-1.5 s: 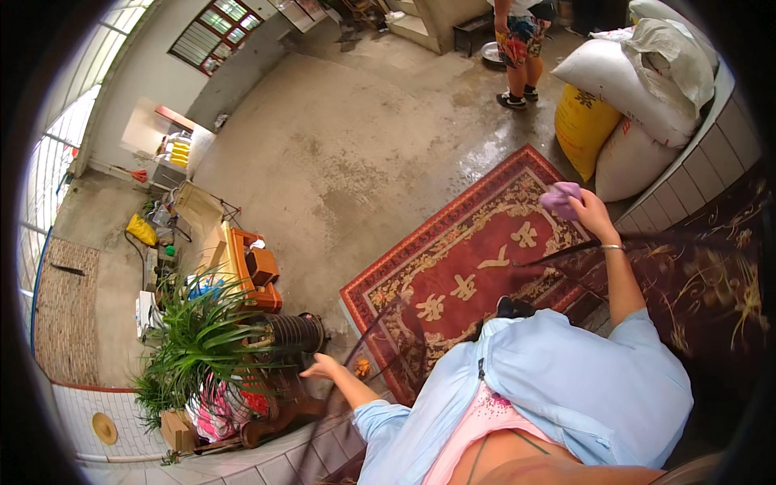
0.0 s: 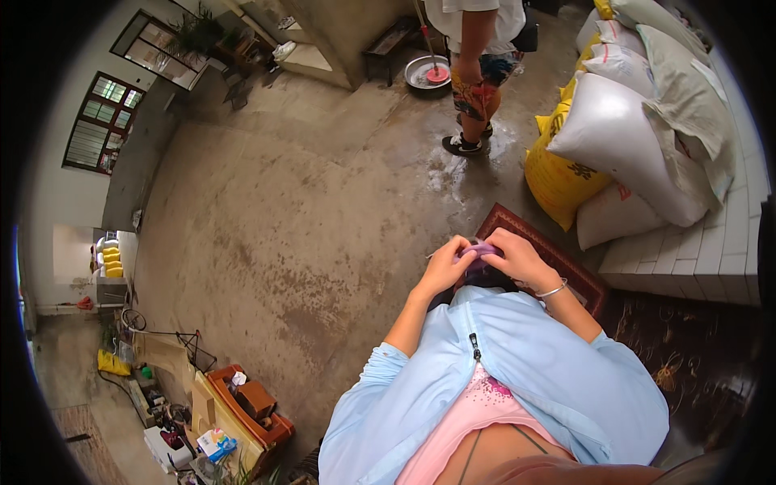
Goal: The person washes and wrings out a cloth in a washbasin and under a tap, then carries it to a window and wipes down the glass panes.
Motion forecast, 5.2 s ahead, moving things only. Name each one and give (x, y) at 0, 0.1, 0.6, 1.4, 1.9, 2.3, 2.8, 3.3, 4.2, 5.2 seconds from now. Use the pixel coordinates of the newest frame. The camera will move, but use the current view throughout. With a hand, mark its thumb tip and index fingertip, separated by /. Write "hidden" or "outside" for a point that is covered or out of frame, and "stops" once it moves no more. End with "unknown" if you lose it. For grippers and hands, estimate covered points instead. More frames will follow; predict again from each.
purple cloth: (480, 251) (475, 231) (445, 193) (436, 137) (493, 84) (528, 69) (541, 27) (547, 3) outside outside
left hand: (473, 251)/(468, 249) (466, 238)/(459, 236) (430, 191)/(423, 187) (420, 146)/(422, 140) (477, 81)/(479, 77) (510, 64)/(513, 62) (527, 22)/(527, 20) (534, 2)/outside outside outside
right hand: (487, 255)/(489, 246) (485, 240)/(486, 230) (463, 195)/(469, 190) (449, 128)/(454, 134) (507, 85)/(509, 90) (540, 71)/(541, 76) (553, 32)/(555, 37) (555, 2)/(556, 5) outside outside

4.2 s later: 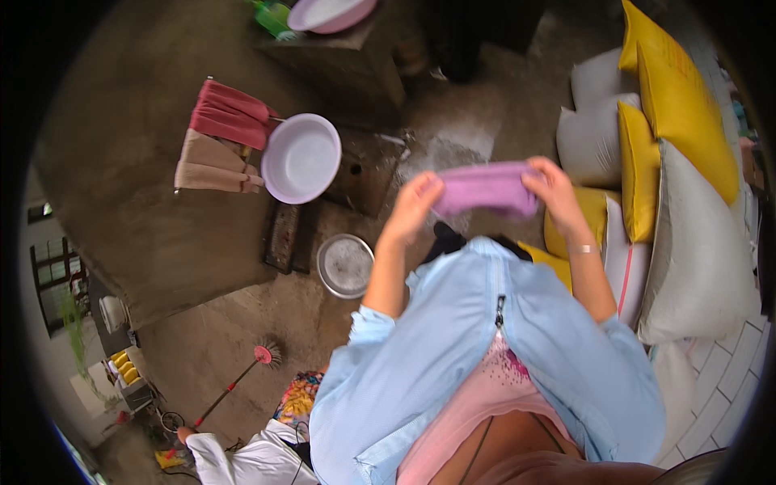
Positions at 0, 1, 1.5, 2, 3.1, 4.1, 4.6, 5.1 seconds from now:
purple cloth: (485, 189) outside (346, 11) (362, 11) hidden (343, 2) outside (342, 1)
left hand: (441, 183)/(445, 184) outside (339, 26)/(325, 26) (363, 4)/(362, 7) outside/(360, 4) (327, 4)/(330, 10) outside (329, 2)/(335, 8)
right hand: (525, 176)/(522, 167) outside outside (348, 12)/(347, 26) (348, 7)/(346, 18) outside/(335, 5) outside/(342, 9) outside/(332, 2)

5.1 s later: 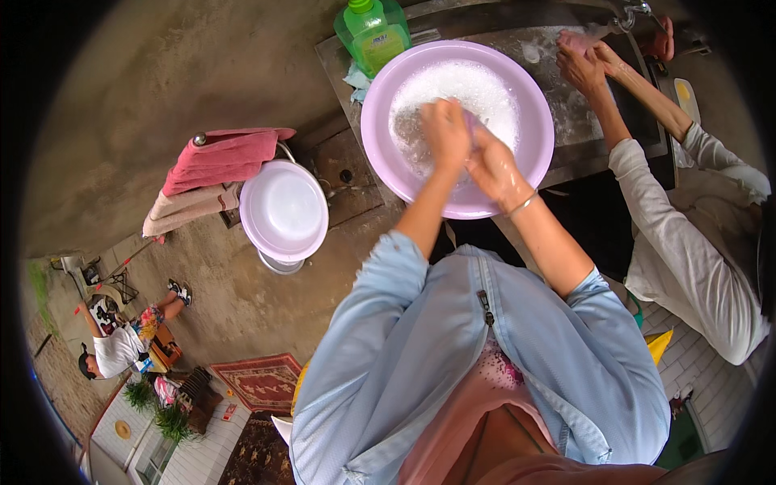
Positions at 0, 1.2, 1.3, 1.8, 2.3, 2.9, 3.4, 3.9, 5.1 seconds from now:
purple cloth: (469, 125) (496, 125) (482, 141) (463, 118) (478, 136) (468, 129) (474, 147) (481, 131) (477, 133)
left hand: (459, 99)/(454, 114) (481, 113)/(475, 127) (475, 110)/(473, 126) (466, 127)/(450, 116) (474, 94)/(467, 116) (478, 135)/(469, 128) (472, 104)/(464, 120) (484, 131)/(479, 129) (514, 149)/(502, 157)
right hand: (472, 120)/(458, 111) (487, 109)/(479, 127) (489, 105)/(483, 127) (469, 121)/(472, 122) (479, 105)/(476, 112) (470, 109)/(453, 123) (480, 120)/(470, 122) (477, 106)/(461, 115) (471, 101)/(459, 114)

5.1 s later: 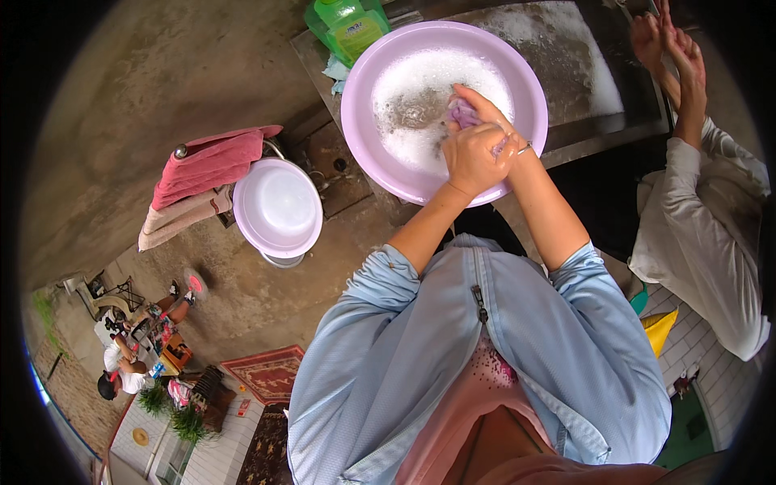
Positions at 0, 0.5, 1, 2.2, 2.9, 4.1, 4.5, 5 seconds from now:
purple cloth: (467, 118) (441, 113) (438, 91) (449, 99) (470, 102) (445, 96) (437, 75) (405, 4)
left hand: (507, 133)/(494, 142) (416, 87)/(417, 99) (391, 110)/(387, 115) (407, 111)/(401, 96) (471, 106)/(472, 116) (397, 86)/(412, 91) (384, 47)/(387, 43) outside
right hand: (458, 83)/(446, 98) (464, 104)/(463, 99) (508, 74)/(494, 60) (514, 87)/(496, 63) (466, 92)/(454, 102) (495, 67)/(483, 60) (460, 57)/(448, 53) outside

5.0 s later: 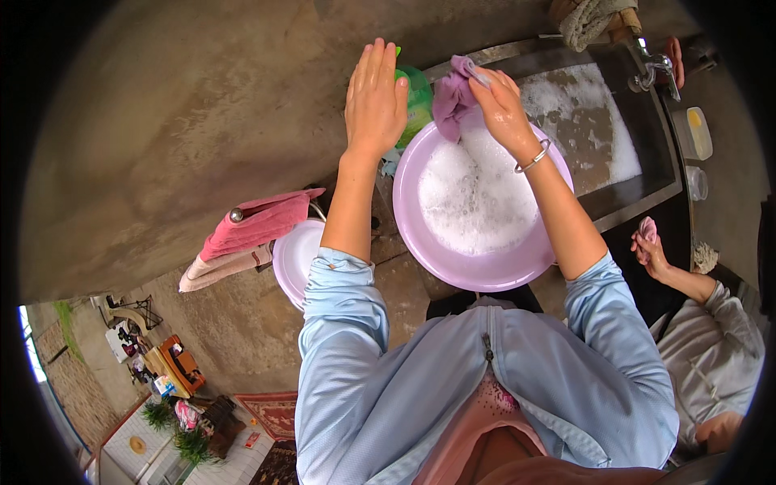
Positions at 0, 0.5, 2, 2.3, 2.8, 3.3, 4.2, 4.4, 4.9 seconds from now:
purple cloth: (455, 96) (432, 72) (602, 166) (630, 180) (638, 169) (619, 173) (620, 162) (622, 144) (603, 164)
left hand: (403, 75)/(393, 44) (402, 75)/(396, 46) (593, 144)/(575, 121) (616, 123)/(629, 134) (636, 155)/(635, 155) (627, 136)/(619, 143) (599, 99)/(596, 117) (592, 103)/(601, 115) (618, 119)/(611, 126)
right hand: (470, 78)/(464, 64) (456, 45)/(429, 41) (627, 177)/(602, 143) (661, 168)/(638, 152) (645, 146)/(631, 137) (613, 125)/(602, 133) (616, 124)/(602, 133) (628, 124)/(613, 127) (614, 121)/(607, 132)

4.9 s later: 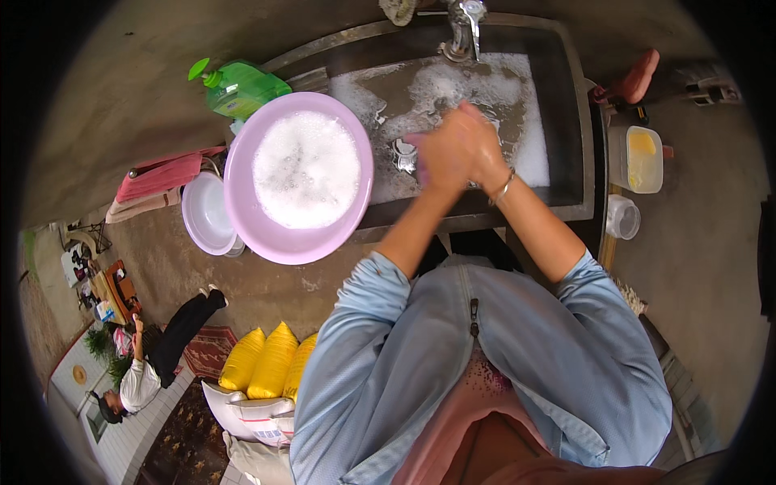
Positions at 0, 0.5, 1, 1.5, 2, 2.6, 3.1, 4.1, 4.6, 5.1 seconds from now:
purple cloth: (424, 158) (459, 138) (458, 127) (437, 122) (432, 100) (437, 79) (444, 79) (466, 97) (452, 103) (447, 83)
left hand: (459, 106)/(451, 115) (449, 113)/(440, 115) (466, 127)/(461, 120) (402, 95)/(416, 106) (402, 89)/(422, 86) (408, 70)/(425, 67) (462, 72)/(446, 61) (476, 93)/(461, 88) (441, 80)/(455, 89) (433, 69)/(446, 72)
right hand: (461, 110)/(446, 122) (475, 93)/(459, 99) (458, 119)/(439, 111) (456, 120)/(436, 104) (467, 28)/(489, 30) (487, 43)/(483, 31) (460, 66)/(442, 65) (463, 76)/(459, 83) (452, 80)/(465, 77) (467, 53)/(472, 34)

